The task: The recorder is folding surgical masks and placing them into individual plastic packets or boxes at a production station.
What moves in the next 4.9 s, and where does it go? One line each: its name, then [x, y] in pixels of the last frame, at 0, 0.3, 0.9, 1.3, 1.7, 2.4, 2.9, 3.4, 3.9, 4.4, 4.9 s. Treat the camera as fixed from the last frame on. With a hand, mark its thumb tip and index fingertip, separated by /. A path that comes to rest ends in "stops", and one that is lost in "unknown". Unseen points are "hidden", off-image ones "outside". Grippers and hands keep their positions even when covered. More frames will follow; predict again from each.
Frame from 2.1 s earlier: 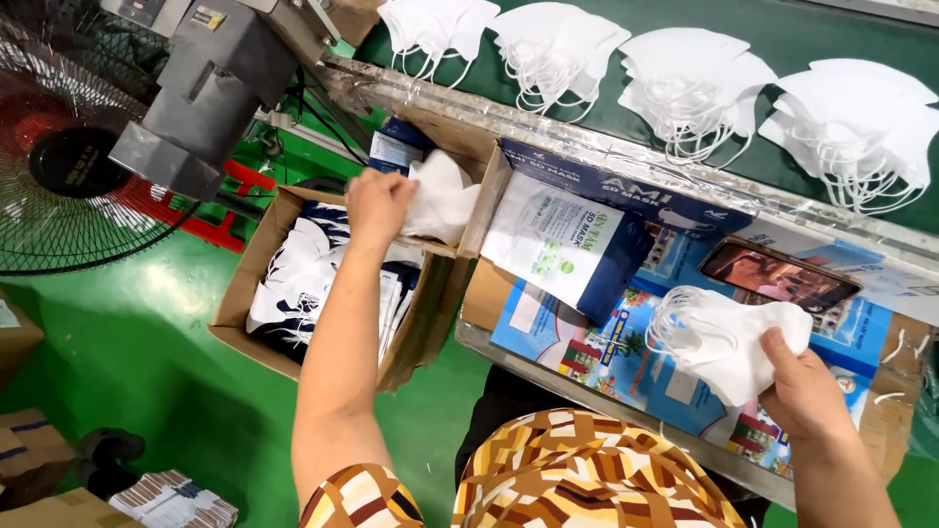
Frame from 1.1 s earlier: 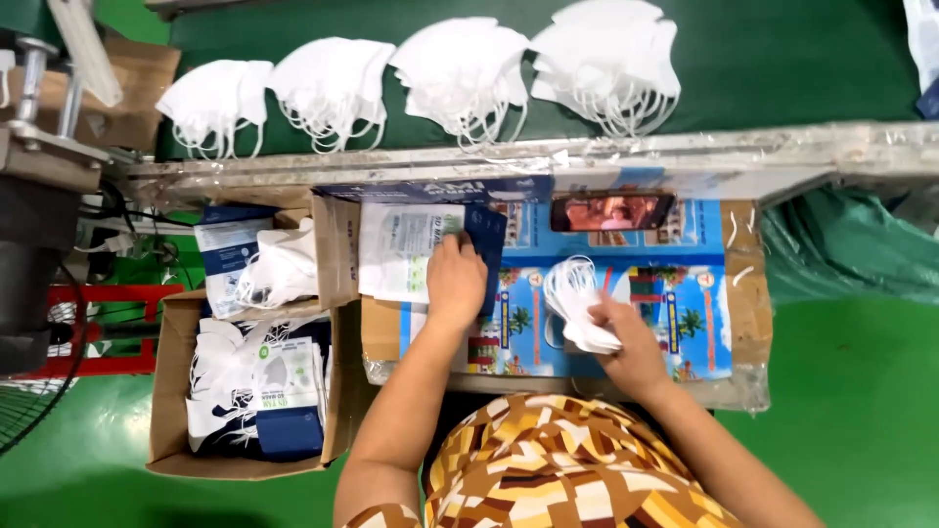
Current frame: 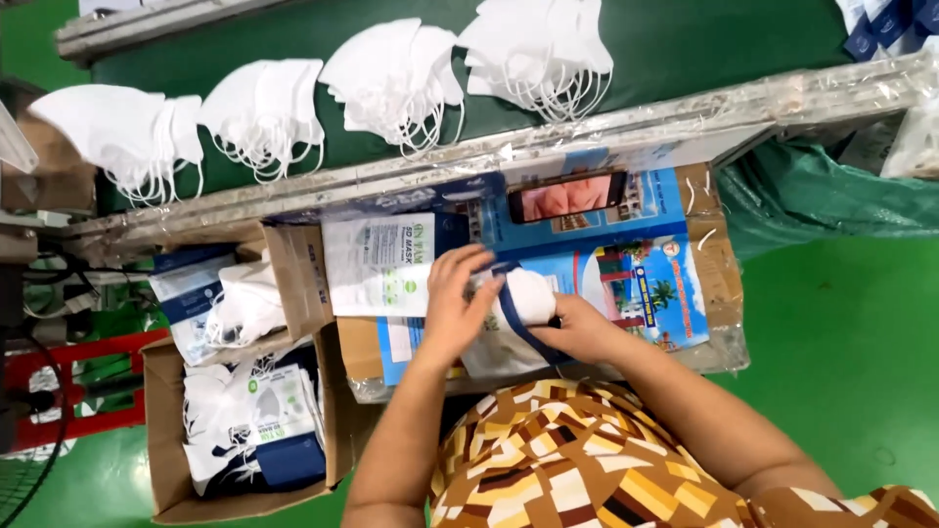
stack of white masks: [537, 47] [537, 47] [537, 47] [537, 47] [628, 152] [542, 290] [576, 334] [550, 283] [554, 278] [537, 304] hidden
white and navy mask packet: [499, 330] [512, 347] [524, 314] outside outside hidden hidden hidden hidden hidden hidden
white and navy mask packet: [389, 264] [389, 264] [389, 264] [389, 264] [389, 264] [389, 264] [389, 264] [388, 268] [470, 284] [512, 332] [531, 327]
left hand: [498, 283]/[489, 262] [523, 300]/[521, 298] [519, 286]/[515, 280] [627, 92]/[577, 25] [581, 169]/[591, 144] [525, 307]/[533, 247] [462, 279]/[452, 246] [436, 264]/[428, 268] [526, 308]/[515, 308] [506, 294]/[504, 294] [529, 303]/[527, 294]
right hand: [533, 332]/[521, 319] [539, 340]/[530, 332] [568, 303]/[561, 293] [723, 246]/[726, 213] [684, 255]/[707, 198] [543, 310]/[553, 264] [593, 327]/[584, 321] [574, 312]/[560, 290] [545, 299]/[543, 286] [552, 329]/[540, 320] [545, 303]/[535, 293]

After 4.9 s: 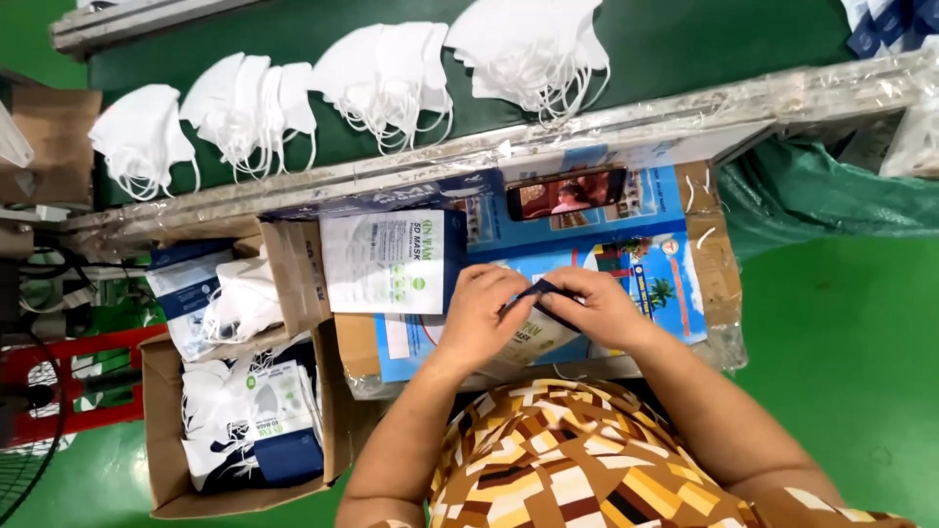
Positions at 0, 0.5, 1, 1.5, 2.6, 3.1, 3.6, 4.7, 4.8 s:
stack of white masks: [528, 47] [528, 47] [518, 5] [532, 277] [720, 416] [557, 286] [509, 332] [542, 265] [534, 267]
white and navy mask packet: [531, 326] [614, 192] [614, 192] hidden hidden hidden hidden hidden hidden
white and navy mask packet: [392, 261] [392, 261] [392, 261] [392, 261] [392, 261] [392, 261] [392, 261] [463, 272] [452, 289]
left hand: [530, 301]/[527, 293] [493, 224]/[479, 191] [526, 54]/[525, 19] [504, 297]/[488, 243] [457, 269]/[446, 239] [455, 270]/[445, 250] [459, 270]/[448, 263] [509, 295]/[503, 290] [515, 295]/[511, 290]
right hand: [545, 302]/[536, 291] [690, 247]/[686, 243] [686, 258]/[678, 241] [553, 295]/[554, 263] [621, 331]/[597, 324] [584, 311]/[567, 276] [531, 343]/[521, 323] [535, 276]/[543, 265] [533, 279]/[536, 265]

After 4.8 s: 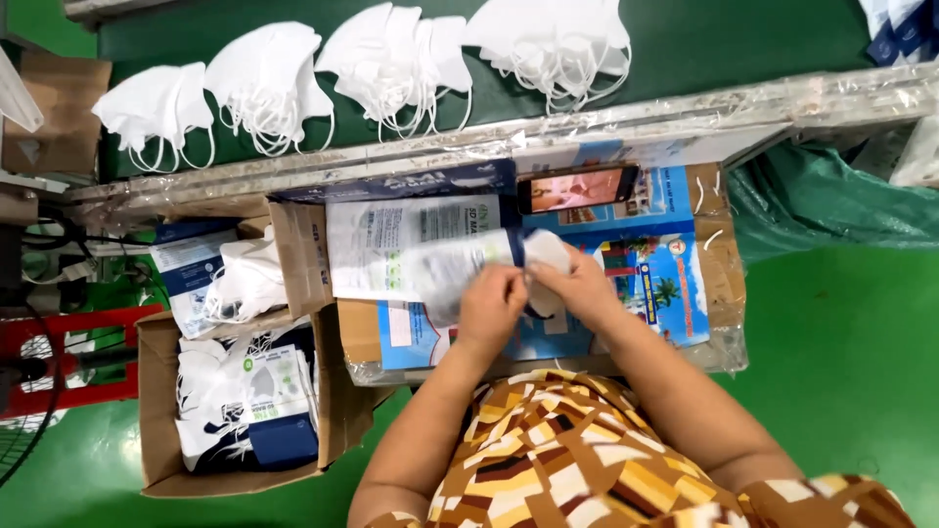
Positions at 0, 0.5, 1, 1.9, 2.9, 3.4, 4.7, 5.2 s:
stack of white masks: [546, 254] [537, 275] hidden hidden hidden hidden hidden hidden
stack of white masks: [550, 41] [550, 41] [550, 41] [550, 41] [579, 276] [587, 287] [530, 294] [572, 262]
white and navy mask packet: [462, 271] [515, 313] [535, 319] outside hidden hidden hidden hidden
white and navy mask packet: hidden [452, 239] [452, 239] [452, 239] [452, 239] [452, 239] [485, 250] [493, 262]
left hand: [522, 282]/[518, 277] [506, 265]/[504, 267] [537, 284]/[534, 277] [581, 104]/[534, 25] [551, 311]/[566, 247] [561, 321]/[577, 265] [537, 307]/[536, 287] [540, 293]/[534, 286]
right hand: [540, 268]/[543, 254] [546, 308]/[532, 293] [553, 287]/[544, 266] [795, 216]/[795, 186] [563, 329]/[608, 253] [566, 312]/[580, 271] [544, 296]/[538, 286] [556, 269]/[560, 259]

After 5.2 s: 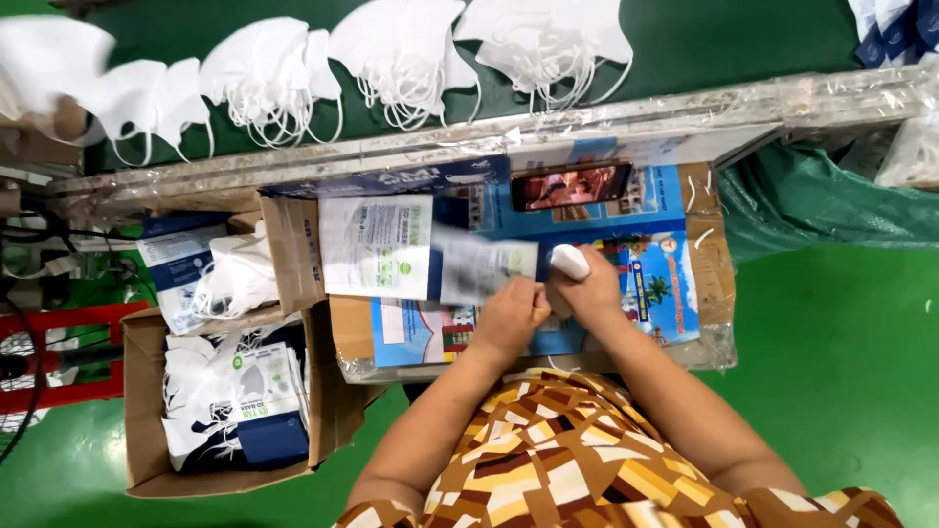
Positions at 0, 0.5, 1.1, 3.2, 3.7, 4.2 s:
stack of white masks: [543, 40] [543, 40] [543, 40] [604, 260] [615, 302] [628, 356]
white and navy mask packet: [491, 267] [518, 320] [540, 320] outside stops
left hand: [538, 293]/[532, 287] [525, 278]/[523, 275] [544, 293]/[537, 284] [560, 258]/[559, 198] unknown
right hand: [553, 269]/[557, 258] [547, 323]/[538, 310] [553, 303]/[546, 270] [621, 271]/[632, 226] unknown

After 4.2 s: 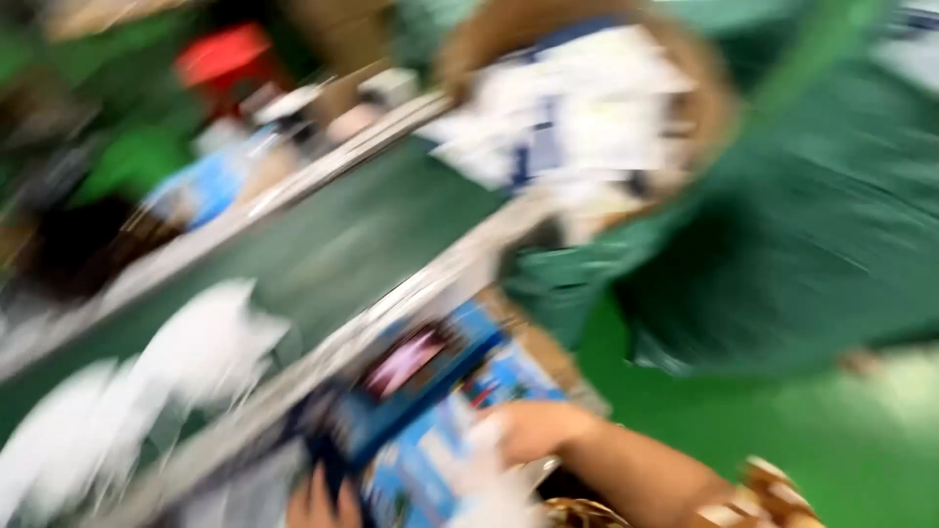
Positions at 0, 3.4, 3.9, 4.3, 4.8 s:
stack of white masks: [213, 340] [213, 340] [213, 340] [419, 350] [427, 438]
white and navy mask packet: [249, 502] [417, 467] [598, 137] hidden hidden
left hand: [352, 477]/[337, 472] [375, 475]/[366, 461] [371, 273]/[314, 250] [402, 391]/[403, 370] [421, 481]/[386, 417]
right hand: [525, 355]/[518, 340] [452, 456]/[447, 443] [501, 376]/[489, 368] [461, 361]/[451, 309] [434, 467]/[421, 384]

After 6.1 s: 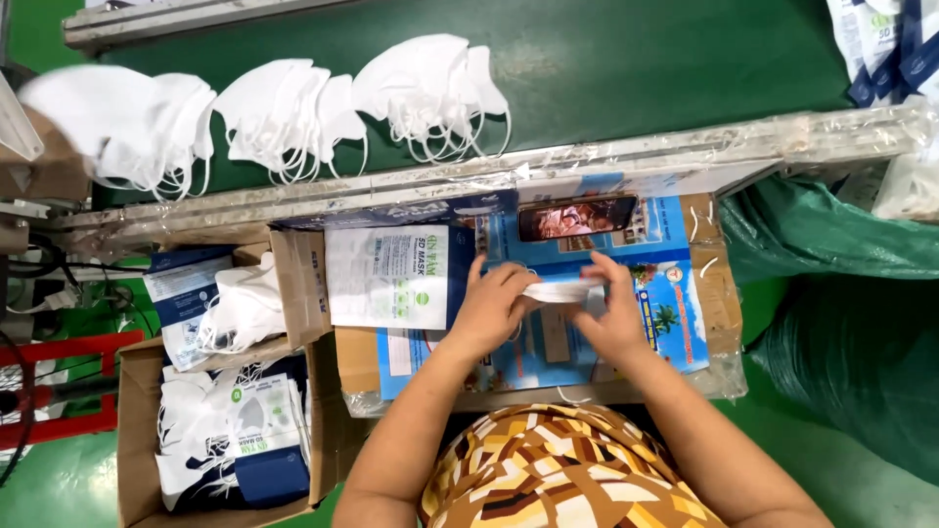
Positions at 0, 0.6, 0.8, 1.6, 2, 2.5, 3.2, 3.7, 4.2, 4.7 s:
stack of white masks: [558, 292] [585, 339] [630, 307] [547, 331] [503, 307] [531, 286] hidden hidden hidden hidden
white and navy mask packet: [399, 277] [399, 277] [399, 277] [389, 278] [457, 274] [466, 283] [511, 335] [517, 332] [537, 330] outside
left hand: [532, 305]/[537, 282] [469, 288]/[464, 254] [457, 286]/[450, 259] [450, 271]/[445, 270] [514, 313]/[509, 292] [508, 297]/[505, 291] [511, 289]/[510, 292] [507, 286]/[506, 283] [529, 301]/[532, 292] [596, 99]/[553, 34]
right hand: [562, 309]/[596, 253] [602, 345]/[588, 335] [615, 305]/[604, 296] [564, 340]/[556, 315] [516, 313]/[510, 296] [527, 300]/[525, 281] [528, 342]/[522, 330] [571, 316]/[565, 305] [564, 315]/[560, 306] [687, 277]/[679, 261]

